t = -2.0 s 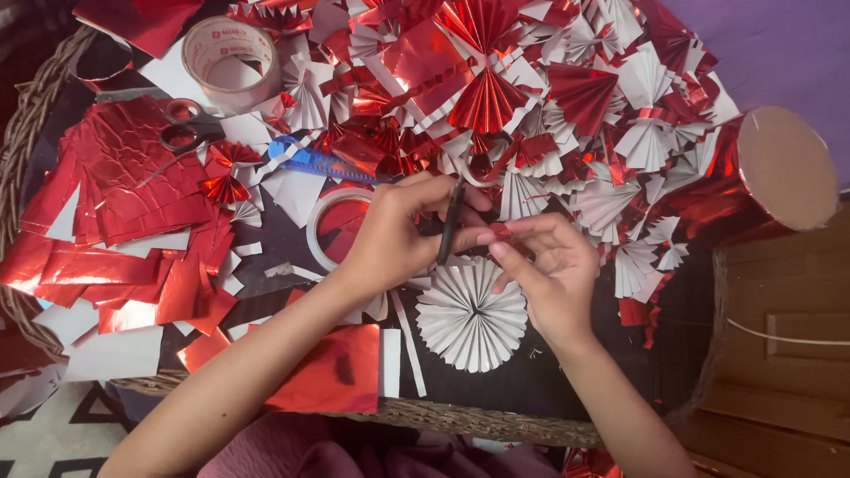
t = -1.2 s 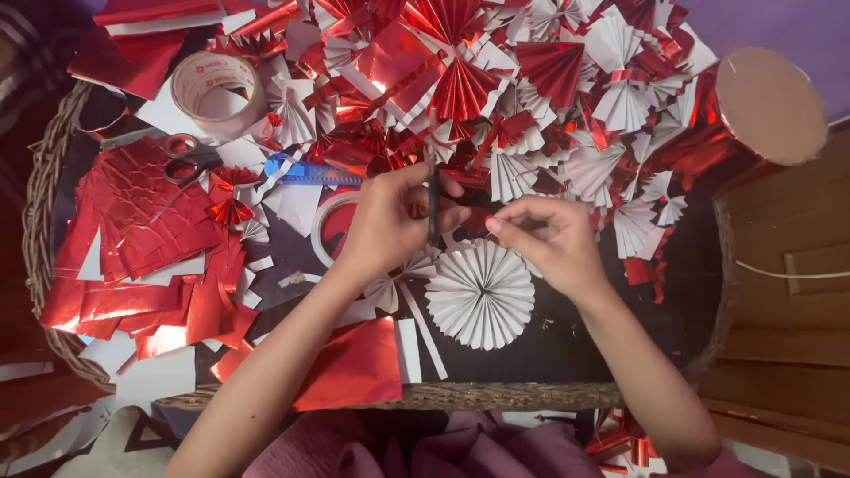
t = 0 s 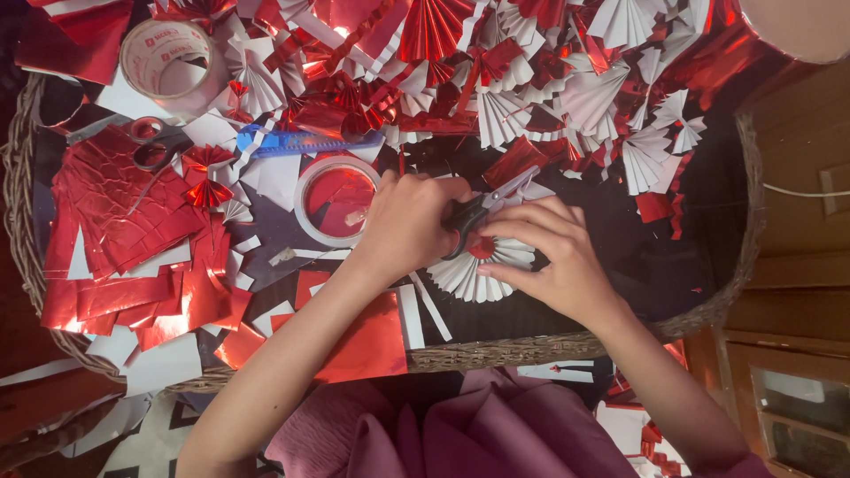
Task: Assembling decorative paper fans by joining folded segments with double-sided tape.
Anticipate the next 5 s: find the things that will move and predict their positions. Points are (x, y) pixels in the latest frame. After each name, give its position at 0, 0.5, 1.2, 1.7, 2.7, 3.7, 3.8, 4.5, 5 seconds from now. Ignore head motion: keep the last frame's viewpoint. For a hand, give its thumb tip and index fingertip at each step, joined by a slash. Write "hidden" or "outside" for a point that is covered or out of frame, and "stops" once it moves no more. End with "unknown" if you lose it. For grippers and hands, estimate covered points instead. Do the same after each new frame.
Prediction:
black scissors with pink-lined handles: (481, 208) (363, 193) (270, 218) stops
small red foil circle: (482, 246) (484, 248) (532, 250) (561, 250) hidden hidden hidden hidden hidden
narrow whitish tape roll: (340, 200) (340, 200) (341, 196) (341, 183) (487, 186) (464, 218) (468, 221) (491, 236) (481, 234)
left hand: (456, 239)/(466, 202) (332, 230)/(331, 187) (367, 236)/(352, 230) (334, 245)/(330, 232) (459, 196)/(454, 160) (431, 191)/(422, 186) (434, 201)/(421, 193) (440, 215)/(445, 199) (430, 214)/(436, 204)
right hand: (477, 268)/(482, 232) (484, 264)/(483, 242) (553, 226)/(545, 223) (568, 243)/(570, 241) (516, 205)/(550, 214) (480, 258)/(512, 234) (495, 248)/(514, 230) (501, 244)/(539, 234) (502, 249)/(519, 238)

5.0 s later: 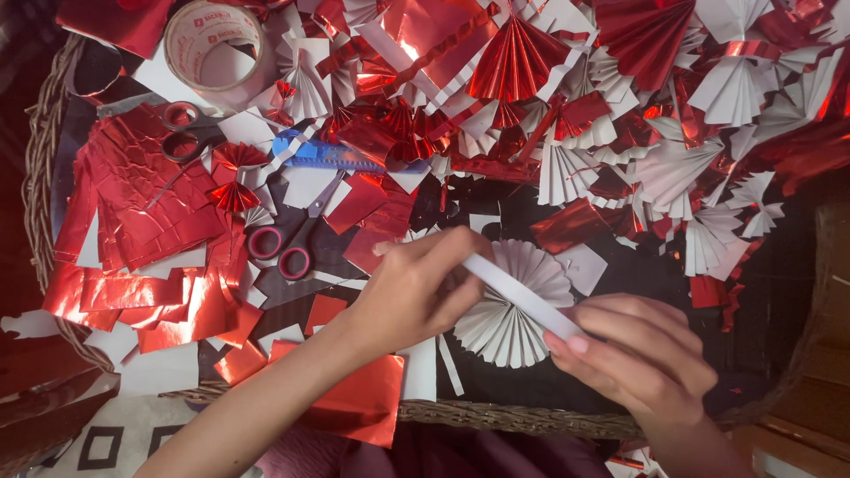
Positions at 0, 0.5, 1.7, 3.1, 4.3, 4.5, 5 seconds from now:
left hand: (472, 270)/(481, 263) (467, 261)/(482, 252) (479, 280)/(495, 265) (477, 283)/(494, 254) (483, 276)/(492, 270) (481, 275)/(486, 268) (486, 256)/(490, 219)
right hand: (547, 334)/(574, 334) (547, 327)/(592, 339) (539, 340)/(577, 343) (534, 329)/(571, 329) (547, 319)/(594, 311) (531, 309)/(554, 296) (574, 287)/(571, 287)

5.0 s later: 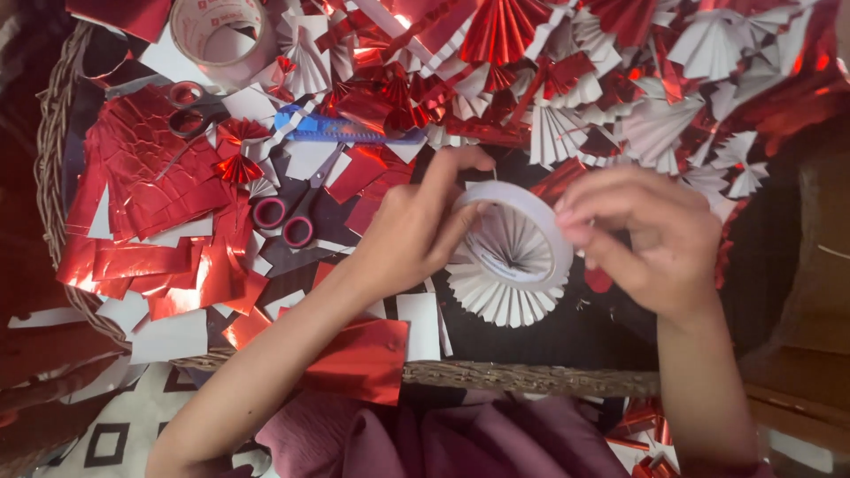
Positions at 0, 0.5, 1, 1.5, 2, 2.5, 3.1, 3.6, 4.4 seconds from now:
narrow whitish tape roll: (513, 235) (454, 223) (423, 223) (435, 242) (466, 255) (485, 286) (482, 294) (477, 288) (481, 258)
strip of clear tape: hidden (516, 266) (504, 189) (537, 198) (568, 208) (600, 217) (611, 267) (607, 285) (680, 374)
left hand: (482, 204)/(484, 169) (434, 222)/(392, 272) (387, 223)/(354, 272) (409, 225)/(367, 261) (450, 243)/(427, 296) (471, 254)/(425, 289) (465, 254)/(416, 279) (457, 250)/(417, 276) (451, 234)/(434, 280)
right hand: (566, 225)/(563, 224) (604, 254)/(570, 217) (579, 158)/(580, 149) (598, 240)/(824, 102) (495, 332)/(742, 236) (514, 346)/(636, 246) (517, 346)/(555, 341) (558, 362)/(653, 302) (521, 282)/(622, 296)

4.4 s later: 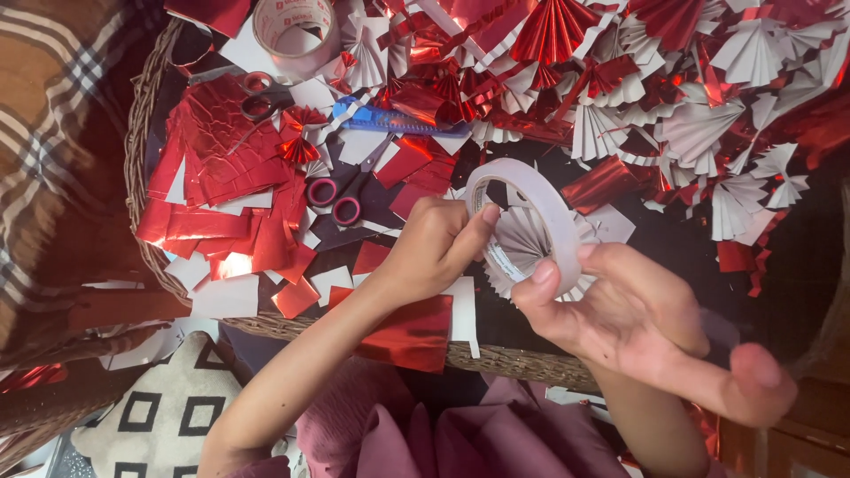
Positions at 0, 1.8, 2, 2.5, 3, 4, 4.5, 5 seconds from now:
narrow whitish tape roll: (523, 231) (521, 251) (522, 252) (522, 252) (522, 257) (384, 213) (397, 207) (397, 207)
strip of clear tape: (717, 332) (653, 344) (648, 332) (651, 324) (662, 289) (678, 235) (638, 265) (605, 241)
left hand: (494, 212)/(473, 258) (496, 226)/(467, 269) (497, 227)/(465, 268) (500, 231)/(470, 271) (505, 234)/(471, 273) (389, 202)/(305, 220) (421, 179)/(408, 166) (336, 227)/(329, 191)
right hand: (563, 251)/(662, 259) (563, 287)/(543, 265) (553, 321)/(583, 269) (553, 297)/(683, 346) (548, 294)/(622, 312) (703, 266)/(703, 238) (680, 308)/(702, 272) (589, 289)/(653, 246)

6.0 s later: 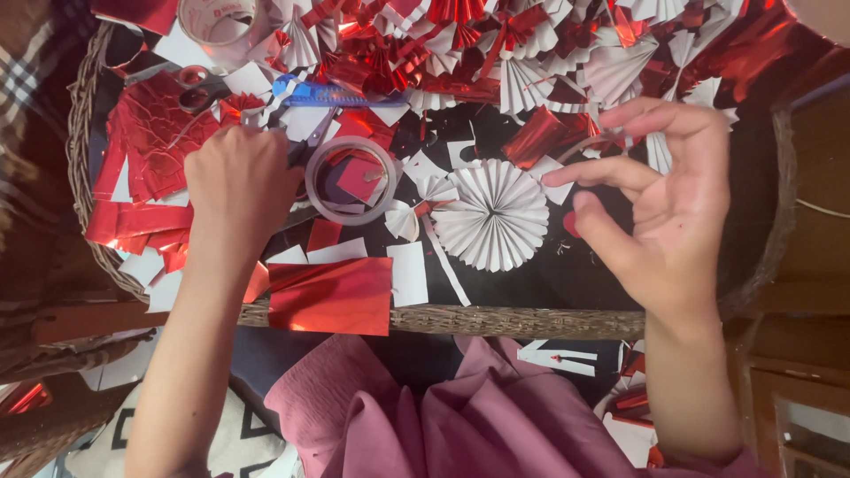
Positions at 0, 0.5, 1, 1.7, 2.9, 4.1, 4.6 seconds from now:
small red foil circle: (572, 223) (572, 223) (578, 223) (527, 208) (518, 201) (497, 211) (496, 211)
strip of clear tape: (584, 146) (564, 189) (497, 198) (476, 201) (506, 207) hidden hidden
left hand: (302, 172)/(269, 169) (552, 197)/(549, 188) (494, 182)/(486, 188) (458, 203)/(455, 200) (482, 211)/(476, 215) (490, 213)/(473, 206) (478, 208)/(483, 212)
right hand: (579, 196)/(629, 137) (611, 242)/(591, 191) (579, 230)/(584, 216) (527, 213)/(525, 205) (515, 211)/(514, 199) (493, 211)/(512, 202) (497, 207)/(511, 204)

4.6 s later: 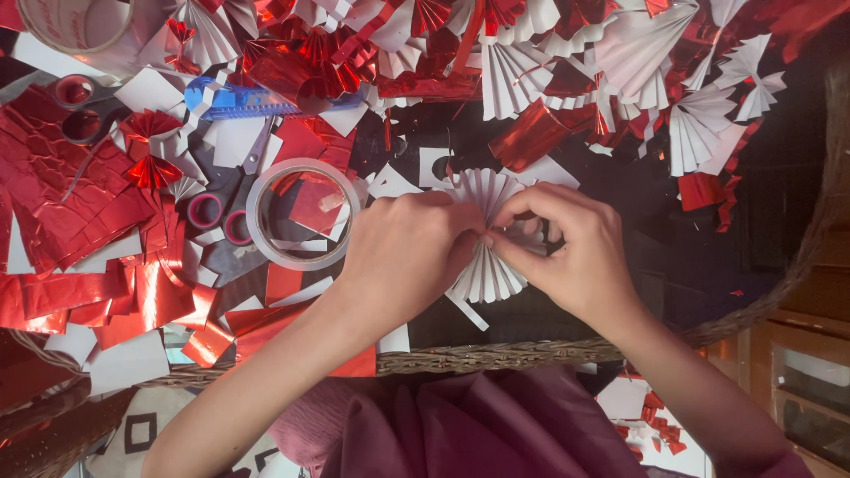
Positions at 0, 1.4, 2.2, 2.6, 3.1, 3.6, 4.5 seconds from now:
left hand: (464, 232)/(470, 235) (439, 244)/(448, 249) (443, 244)/(448, 246) (446, 242)/(454, 245) (452, 242)/(454, 246) (465, 235)/(454, 229) (456, 244)/(458, 220)
right hand: (487, 233)/(505, 233) (590, 199)/(580, 181) (535, 220)/(542, 218) (511, 226)/(511, 233) (499, 225)/(508, 230) (498, 232)/(497, 232) (484, 254)/(496, 246)

